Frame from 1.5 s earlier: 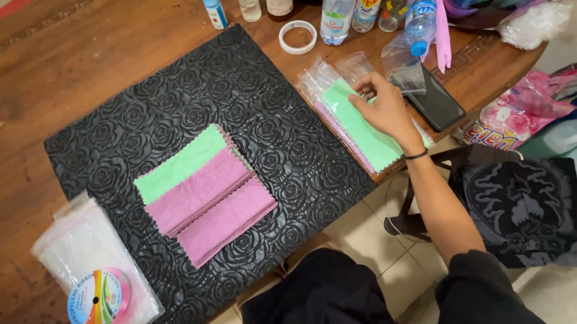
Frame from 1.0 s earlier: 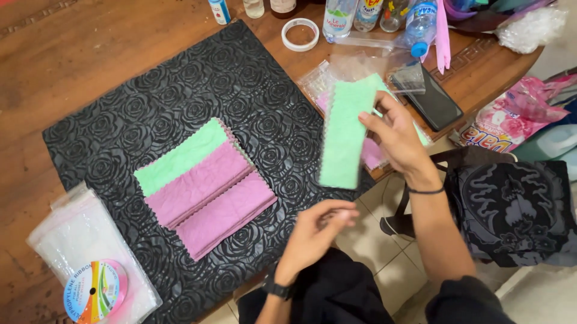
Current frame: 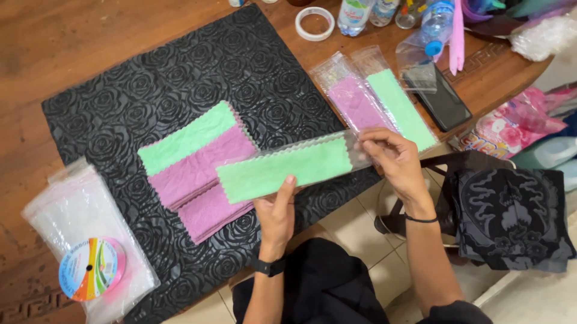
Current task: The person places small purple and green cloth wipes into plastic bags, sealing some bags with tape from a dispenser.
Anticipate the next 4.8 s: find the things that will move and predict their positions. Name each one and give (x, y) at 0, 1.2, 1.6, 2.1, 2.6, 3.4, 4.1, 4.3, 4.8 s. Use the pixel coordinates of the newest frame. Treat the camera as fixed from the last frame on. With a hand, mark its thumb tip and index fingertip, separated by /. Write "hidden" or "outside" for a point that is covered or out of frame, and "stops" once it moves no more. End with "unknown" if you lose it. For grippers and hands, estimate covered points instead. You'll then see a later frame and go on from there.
green cloth wipe: (285, 169) (195, 236) (197, 233) (199, 221) (203, 211) (203, 216) (227, 194) (234, 191) (224, 198)
clear plastic bag: (299, 166) (198, 233) (198, 231) (193, 225) (188, 221) (186, 227) (171, 233) (153, 249) (108, 281)
left hand: (289, 178)/(268, 156) (195, 248)/(167, 229) (193, 245)/(164, 227) (176, 242)/(149, 230) (160, 251)/(149, 242) (155, 252)/(145, 242) (134, 263)/(116, 253) (128, 270)/(105, 262) (74, 314)/(42, 320)
right hand: (361, 143)/(360, 138) (235, 209)/(229, 194) (234, 206)/(232, 195) (239, 194)/(240, 188) (241, 179)/(240, 168) (243, 182)/(241, 174) (260, 166)/(259, 159) (264, 162)/(261, 157) (246, 182)/(239, 171)

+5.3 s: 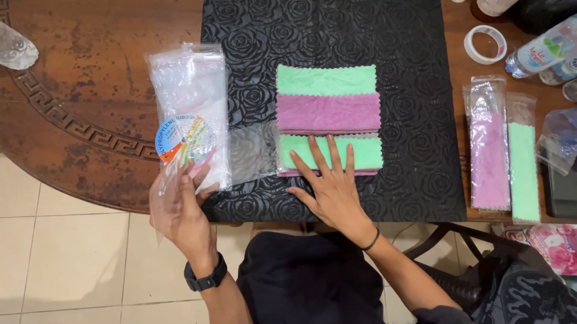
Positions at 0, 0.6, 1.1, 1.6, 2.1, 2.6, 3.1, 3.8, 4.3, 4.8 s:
clear plastic bag: (221, 162) (245, 167) (230, 157) (228, 153) (221, 108) (216, 111) (190, 123) (188, 112) (188, 112) hidden
pink ribbon spool with colorful label: (183, 140) (183, 140) (183, 140) (183, 140) (182, 142) (167, 138) (152, 132) (182, 140) stops
left hand: (182, 177)/(170, 165) (227, 184)/(213, 172) (223, 252)/(225, 226) (160, 146)/(134, 117) (186, 171)/(153, 122) (177, 163)/(135, 115) (156, 157)/(106, 118) (189, 177)/(144, 121) (171, 162)/(131, 117) (184, 191)/(180, 184)
right hand: (288, 188)/(289, 152) (258, 165)/(258, 145) (236, 140)/(234, 139) (220, 138)/(217, 133) (205, 90)/(202, 80) (209, 94)/(206, 79) (190, 113)/(207, 67) (199, 111)/(209, 100) (227, 174)/(220, 164) (457, 191)/(453, 186)

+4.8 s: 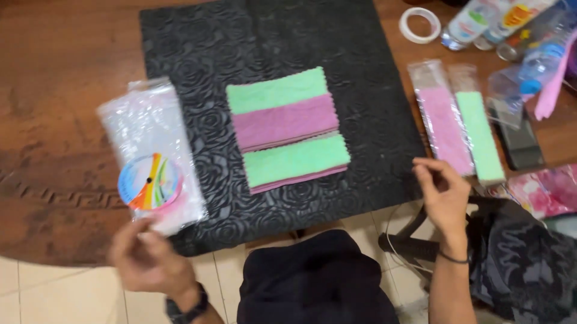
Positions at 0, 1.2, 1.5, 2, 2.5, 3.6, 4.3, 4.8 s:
purple cloth wipe: (445, 131) (447, 132) (464, 118) (371, 146) (332, 170) (261, 172) (262, 176) (277, 167)
clear plastic bag: (442, 120) (448, 116) (476, 103) (395, 137) (355, 163) (277, 170) (275, 173) (269, 169)
left hand: (149, 233)/(146, 226) (385, 208)/(382, 197) (385, 209)/(383, 197) (413, 208)/(389, 158) (334, 176)/(321, 141) (265, 177)/(253, 155) (271, 179)/(257, 157) (247, 174)/(237, 166)
right hand: (419, 166)/(415, 162) (457, 103)/(464, 86) (488, 99)/(498, 85) (412, 146)/(417, 123) (374, 168)/(385, 158) (352, 159)/(352, 148) (328, 167)/(329, 154) (333, 154)/(334, 149)

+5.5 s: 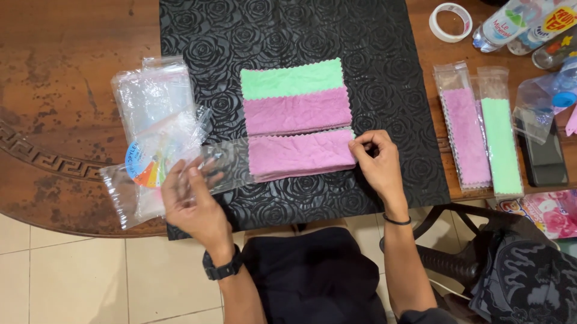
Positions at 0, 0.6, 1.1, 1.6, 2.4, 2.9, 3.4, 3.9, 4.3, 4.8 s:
clear plastic bag: (180, 178) (137, 213) (160, 199) (223, 183) (220, 171) (183, 131) (165, 134) (164, 138) (157, 132) (157, 132)
pink ribbon spool with colorful label: (154, 160) (154, 160) (154, 160) (154, 160) (154, 160) (153, 160) (137, 158) (128, 160) (151, 161) (149, 161)
left hand: (192, 169)/(180, 163) (146, 199)/(134, 193) (171, 191)/(159, 183) (216, 190)/(202, 179) (121, 179)/(90, 161) (154, 180)/(109, 141) (145, 182)/(93, 141) (128, 188)/(79, 142) (164, 194)/(115, 142) (144, 182)/(105, 141)
right hand: (350, 143)/(353, 144) (280, 185)/(281, 152) (268, 193)/(267, 158) (258, 170)/(254, 157) (189, 164)/(191, 158) (165, 131)/(165, 127) (172, 114)/(170, 97) (158, 124)/(166, 97) (160, 123)/(162, 106) (149, 157)/(148, 148)

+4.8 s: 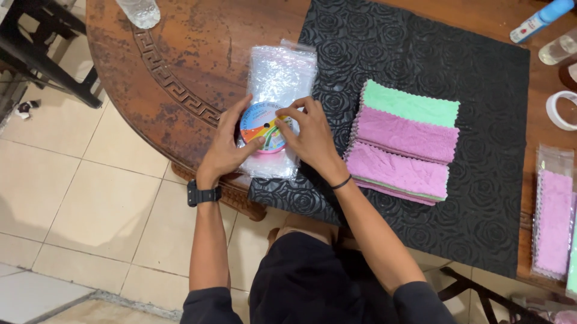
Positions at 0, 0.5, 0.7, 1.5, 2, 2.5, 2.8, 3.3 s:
purple cloth wipe in clear bag: (552, 212) (552, 212) (552, 212) (552, 212) (561, 204) (555, 212) (515, 208) (488, 166)
left hand: (267, 141)/(251, 95) (238, 122)/(222, 93) (273, 125)/(254, 107) (574, 214)/(557, 174) (576, 205)/(553, 161) (564, 222)/(573, 191) (519, 223)/(525, 183) (477, 237)/(469, 209)
right hand: (277, 122)/(278, 115) (394, 219)/(386, 207) (459, 265)/(453, 254) (507, 305)/(499, 293) (503, 295)/(495, 282) outside (531, 215)/(529, 205) (514, 176)/(518, 167)

